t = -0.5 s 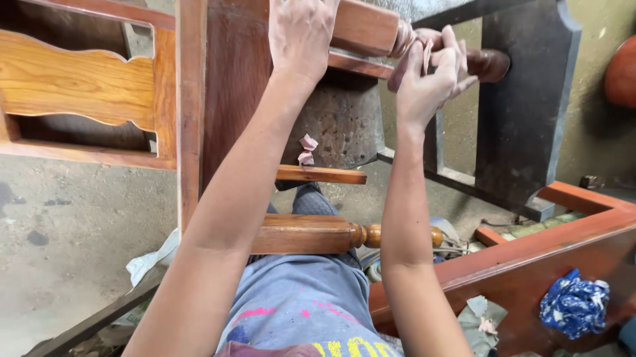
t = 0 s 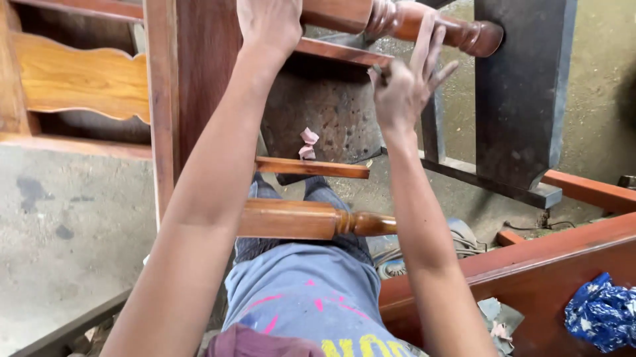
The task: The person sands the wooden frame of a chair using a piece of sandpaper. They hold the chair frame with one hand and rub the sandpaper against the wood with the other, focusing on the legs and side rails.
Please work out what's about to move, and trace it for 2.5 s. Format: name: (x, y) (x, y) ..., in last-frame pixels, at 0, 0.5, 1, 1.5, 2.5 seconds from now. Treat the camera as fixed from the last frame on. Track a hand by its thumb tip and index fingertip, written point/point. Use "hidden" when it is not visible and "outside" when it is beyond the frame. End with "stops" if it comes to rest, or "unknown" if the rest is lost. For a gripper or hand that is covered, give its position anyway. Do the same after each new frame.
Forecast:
reddish wooden chair frame with turned legs: (213, 111) (207, 127) (207, 139) (209, 152) (243, 176)
folded pink sandpaper sheet: (384, 73) (392, 31) (395, 32) (399, 27) (397, 27)
right hand: (374, 62)/(388, 82) (377, 37)/(394, 28) (373, 36)/(392, 34) (377, 32)/(393, 9) (373, 26)/(386, 18)

